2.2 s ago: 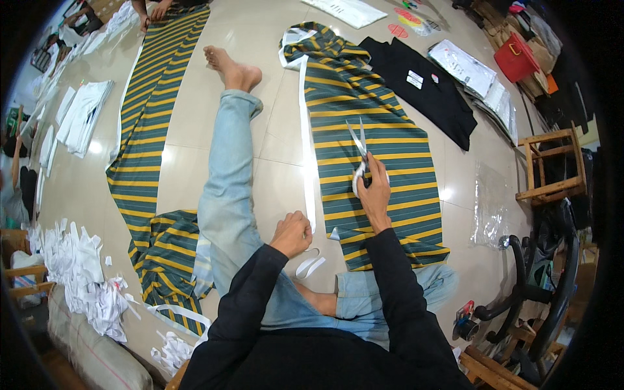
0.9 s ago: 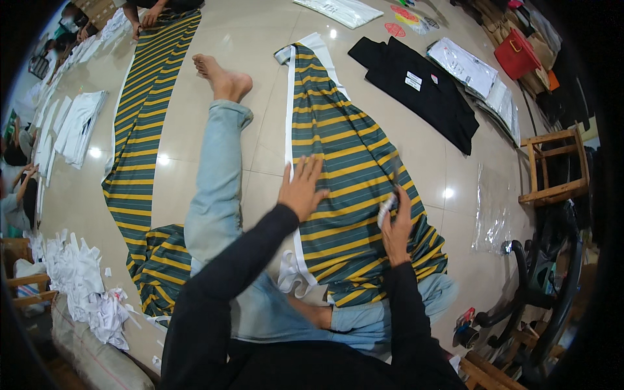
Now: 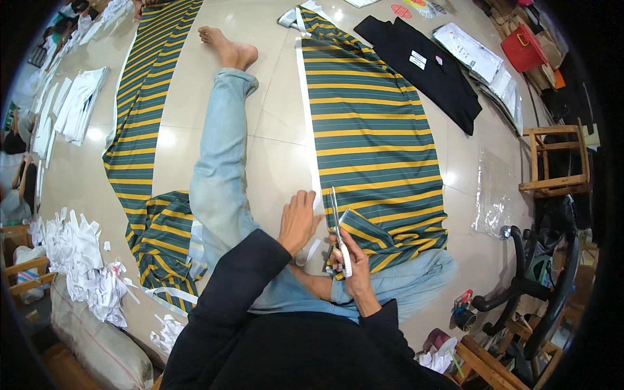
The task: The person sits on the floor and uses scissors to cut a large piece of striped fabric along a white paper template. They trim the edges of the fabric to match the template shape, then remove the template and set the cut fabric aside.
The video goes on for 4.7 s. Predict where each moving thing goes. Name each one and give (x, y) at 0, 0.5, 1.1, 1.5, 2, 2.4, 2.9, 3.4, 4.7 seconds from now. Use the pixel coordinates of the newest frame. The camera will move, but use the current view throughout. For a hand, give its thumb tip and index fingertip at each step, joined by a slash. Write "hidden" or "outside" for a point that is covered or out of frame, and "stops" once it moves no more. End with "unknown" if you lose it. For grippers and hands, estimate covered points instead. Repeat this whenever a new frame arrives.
white-handled scissors: (338, 237) (327, 212) (324, 207) (326, 195) (323, 186) (322, 186) (322, 170) (323, 162) (320, 137)
left hand: (320, 215)/(314, 199) (311, 198)/(307, 196) (312, 201)/(308, 201) (308, 202)/(305, 200) (309, 203)/(305, 201) (308, 204)/(305, 202) (307, 206)/(305, 204) stops
right hand: (336, 251)/(343, 227) (324, 222)/(328, 204) (319, 215)/(325, 198) (323, 202)/(326, 188) (318, 192)/(322, 179) (316, 192)/(321, 179) (317, 177)/(321, 165) (318, 169)/(322, 158) (317, 142)/(320, 133)

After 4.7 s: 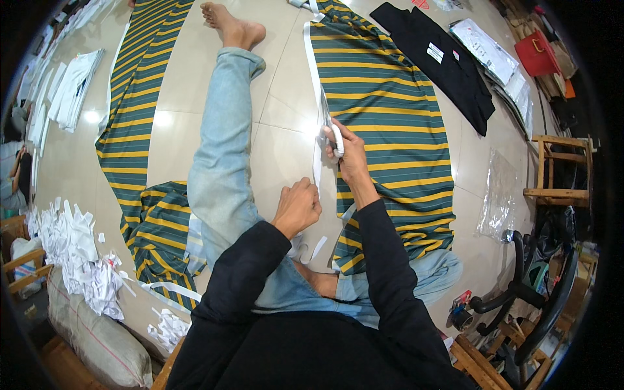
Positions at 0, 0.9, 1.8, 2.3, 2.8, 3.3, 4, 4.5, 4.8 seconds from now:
white-handled scissors: (331, 125) (423, 205) (399, 160) (402, 116) (369, 202) (343, 199) (339, 194) (339, 178) (339, 173)
green and yellow striped fabric with white border: (385, 146) (389, 159) (359, 145) (376, 126) (386, 144) (388, 150) (385, 148) stops
left hand: (314, 203)/(312, 201) (329, 237)/(333, 199) (347, 135)/(339, 103) (336, 95)/(327, 80) (326, 187)/(321, 183) (323, 190)/(318, 187) (323, 192)/(318, 189) stops
right hand: (327, 130)/(330, 120) (414, 215)/(430, 199) (398, 167)/(407, 146) (395, 130)/(410, 114) (361, 216)/(374, 192) (340, 208)/(343, 189) (334, 203)/(338, 184) (335, 185)/(338, 170) (334, 178)/(337, 163)

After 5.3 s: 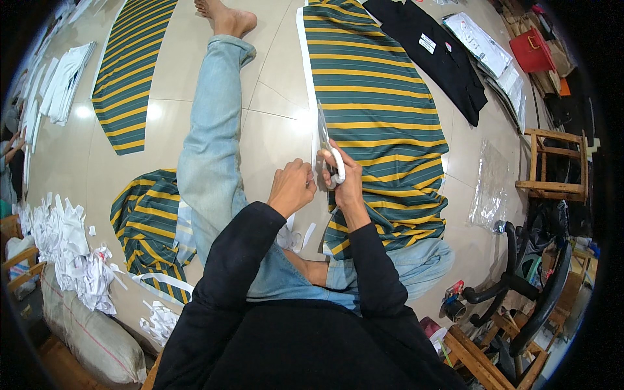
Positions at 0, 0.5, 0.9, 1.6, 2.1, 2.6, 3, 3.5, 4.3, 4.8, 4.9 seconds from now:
white-handled scissors: (330, 146) (325, 137) (326, 118) (324, 98) (322, 85) (319, 76) (317, 70) (315, 56) (382, 129) (403, 146) (389, 113)
green and yellow striped fabric with white border: (378, 132) (378, 130) (379, 128) (381, 125) (383, 125) (382, 122) (384, 114) (383, 109) (390, 120) (380, 150) (371, 144)
left hand: (309, 182)/(305, 179) (309, 183)/(306, 181) (309, 185)/(306, 182) (309, 187)/(308, 183) (310, 188)/(309, 183) (310, 190)/(308, 185) (310, 192)/(308, 187) (311, 193)/(309, 188) (293, 225)/(291, 215) (320, 180)/(317, 138) (332, 147)/(323, 108)
right hand: (325, 154)/(328, 141) (317, 142)/(322, 128) (319, 122)/(323, 112) (317, 101)/(321, 93) (320, 87)/(320, 82) (314, 79)/(317, 73) (309, 69)/(314, 64) (310, 56)/(314, 54) (380, 149)/(391, 126) (398, 167)/(414, 146) (387, 134)/(400, 115)

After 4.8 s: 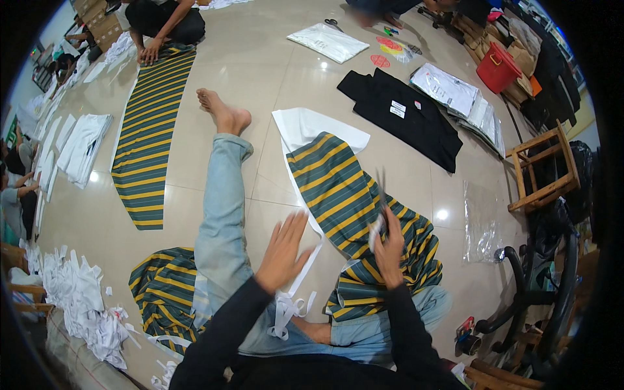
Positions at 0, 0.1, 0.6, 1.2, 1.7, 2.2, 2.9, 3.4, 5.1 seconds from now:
white-handled scissors: (380, 212) (364, 185) (417, 242) (376, 200) (340, 260) (325, 246) (320, 247) (315, 231) (299, 202)
green and yellow striped fabric with white border: (361, 219) (352, 216) (359, 236) (356, 203) (354, 206) (350, 208) (350, 209) (351, 206) (350, 200)
left hand: (311, 253)/(304, 219) (319, 224)/(308, 192) (331, 269)/(319, 241) (320, 208)/(315, 178) (302, 241)/(295, 231) (301, 236)/(297, 239) (304, 240)/(302, 244) (305, 242)/(301, 244) (307, 248)/(303, 249)
right hand: (379, 230)/(389, 209) (365, 204)/(374, 184) (407, 250)/(420, 238) (374, 217)/(385, 199) (341, 274)/(343, 253) (325, 253)/(322, 238) (320, 253)/(319, 238) (314, 236)/(313, 226) (296, 206)/(297, 197)

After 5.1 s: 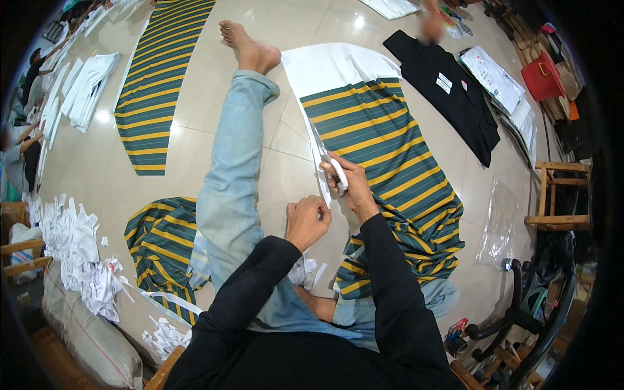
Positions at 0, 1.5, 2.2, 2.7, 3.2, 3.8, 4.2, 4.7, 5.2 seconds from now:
white-handled scissors: (329, 161) (394, 225) (459, 176) (449, 189) (425, 161) (418, 215) (415, 184) (411, 195) (357, 271)
green and yellow striped fabric with white border: (385, 171) (390, 171) (399, 186) (399, 198) (412, 169) (406, 179) (411, 165) stops
left hand: (328, 214)/(323, 214) (319, 181)/(314, 167) (350, 193)/(337, 163) (336, 190)/(321, 155) (352, 160)/(340, 126) (328, 190)/(306, 153) (364, 246)/(380, 215) (336, 231)/(332, 192) unknown
right hand: (325, 165)/(326, 155) (388, 241)/(401, 221) (453, 187)/(464, 175) (441, 201)/(453, 189) (418, 180)/(433, 163) (407, 230)/(420, 216) (409, 197)/(422, 183) (404, 210)/(418, 193) (360, 284)/(360, 266)

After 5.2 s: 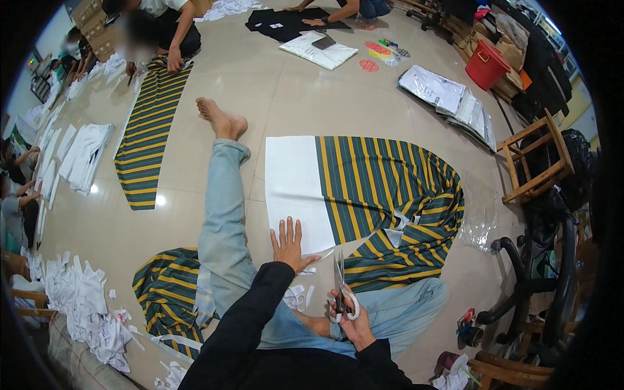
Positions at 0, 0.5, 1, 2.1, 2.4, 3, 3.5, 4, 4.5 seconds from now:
white-handled scissors: (342, 288) (341, 282) (340, 277) (422, 235) (417, 180) (377, 214) (342, 273) (331, 274) (328, 268)
green and yellow striped fabric with white border: (371, 192) (369, 194) (369, 194) (366, 195) (367, 196) (369, 179) (368, 188) stops
right hand: (348, 298)/(345, 284) (341, 291)/(343, 275) (340, 285)/(341, 271) (414, 243)/(427, 233) (413, 189)/(422, 177) (378, 230)/(385, 211) (338, 284)/(344, 265) (329, 280)/(333, 265) (323, 275)/(329, 260)

